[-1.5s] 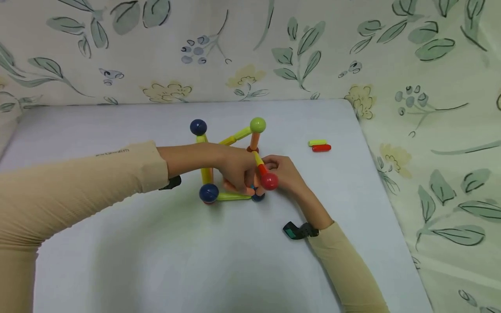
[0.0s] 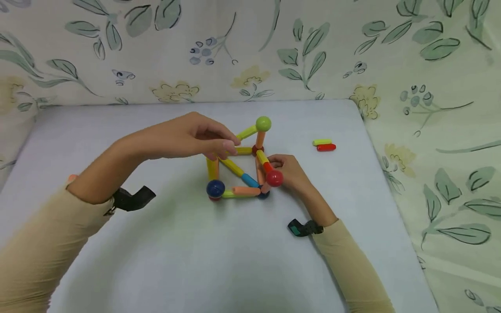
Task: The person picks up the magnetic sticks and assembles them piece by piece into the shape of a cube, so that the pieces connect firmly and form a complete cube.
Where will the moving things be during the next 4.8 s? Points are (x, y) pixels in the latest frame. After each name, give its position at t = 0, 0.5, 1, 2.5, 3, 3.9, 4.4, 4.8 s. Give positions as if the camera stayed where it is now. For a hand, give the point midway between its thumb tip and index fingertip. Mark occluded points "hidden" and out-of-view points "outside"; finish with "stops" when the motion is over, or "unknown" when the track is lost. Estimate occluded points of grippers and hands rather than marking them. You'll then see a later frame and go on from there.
short red magnetic stick: (326, 148) (326, 148) (326, 148) (323, 149) (320, 182) (236, 200) (240, 195) (239, 193)
left hand: (232, 150) (189, 161) (205, 165) (211, 170) stops
right hand: (261, 172) (262, 173) (263, 174) (325, 151) (319, 186) (231, 203) (234, 198) (231, 195)

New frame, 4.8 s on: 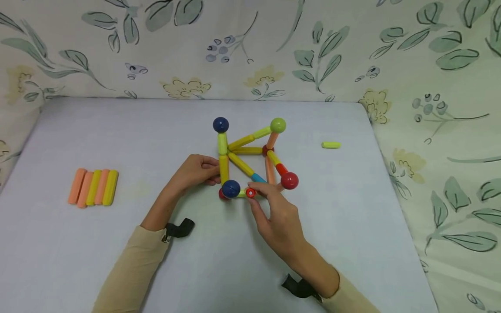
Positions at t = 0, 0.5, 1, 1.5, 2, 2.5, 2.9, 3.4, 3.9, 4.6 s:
long peach magnetic stick: (263, 191) hidden hidden hidden hidden (258, 190) (252, 195) stops
short red magnetic stick: (251, 193) (244, 194) (240, 192) (235, 189) (235, 188) (217, 185) stops
right hand: (247, 196) (241, 198) (238, 196) (233, 193) (232, 193) (243, 206) (281, 212) (273, 171) stops

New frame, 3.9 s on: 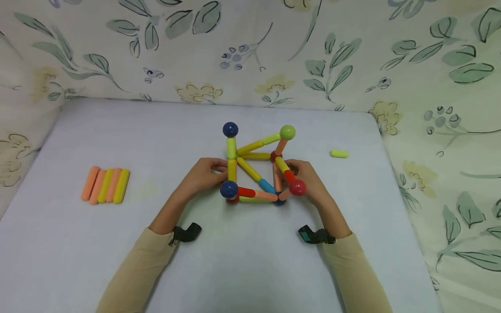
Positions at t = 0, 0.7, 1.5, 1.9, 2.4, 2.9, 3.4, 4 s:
left hand: (228, 171) (227, 169) (213, 164) (211, 165) (208, 166) (194, 167) (150, 172) (127, 180)
right hand: (276, 177) (279, 174) (263, 169) stops

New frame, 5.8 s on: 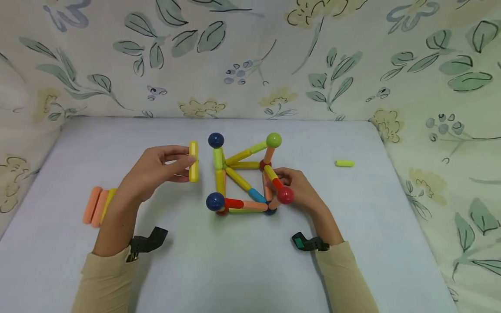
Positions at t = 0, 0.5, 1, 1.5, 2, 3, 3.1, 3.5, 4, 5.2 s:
long yellow magnetic stick: (193, 162) (207, 166) (212, 168) stops
left hand: (191, 156) (205, 160) (209, 164) (211, 164) (211, 162) (212, 167) (212, 168) (213, 169) (203, 193) (220, 209)

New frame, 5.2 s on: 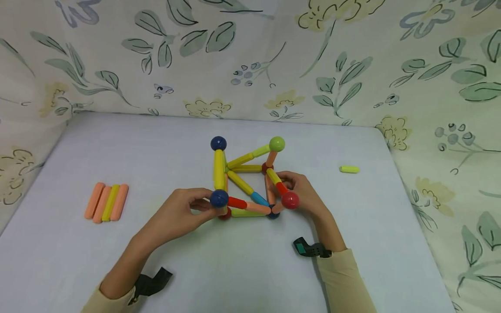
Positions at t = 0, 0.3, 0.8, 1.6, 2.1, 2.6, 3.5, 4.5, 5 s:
long peach magnetic stick: (120, 203) (120, 203) (120, 203) (125, 199) (128, 198) (138, 194) (178, 170) (225, 127) (246, 131)
left hand: (223, 211) (223, 210) (218, 210) (135, 195) (129, 194) (140, 188) (180, 164) (232, 126) (256, 131)

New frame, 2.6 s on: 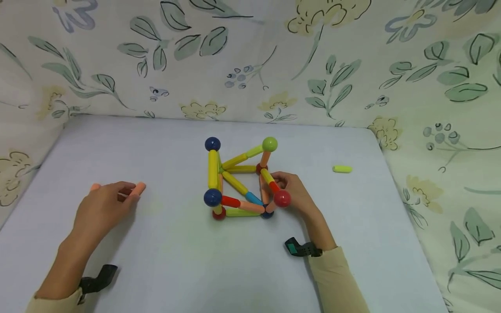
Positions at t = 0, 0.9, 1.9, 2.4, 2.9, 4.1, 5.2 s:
long peach magnetic stick: (134, 195) (173, 170) (218, 128) (239, 132) (242, 139) (246, 144) (244, 142)
left hand: (136, 188) (174, 164) (225, 127) (248, 131) (249, 140) (252, 146) (162, 155)

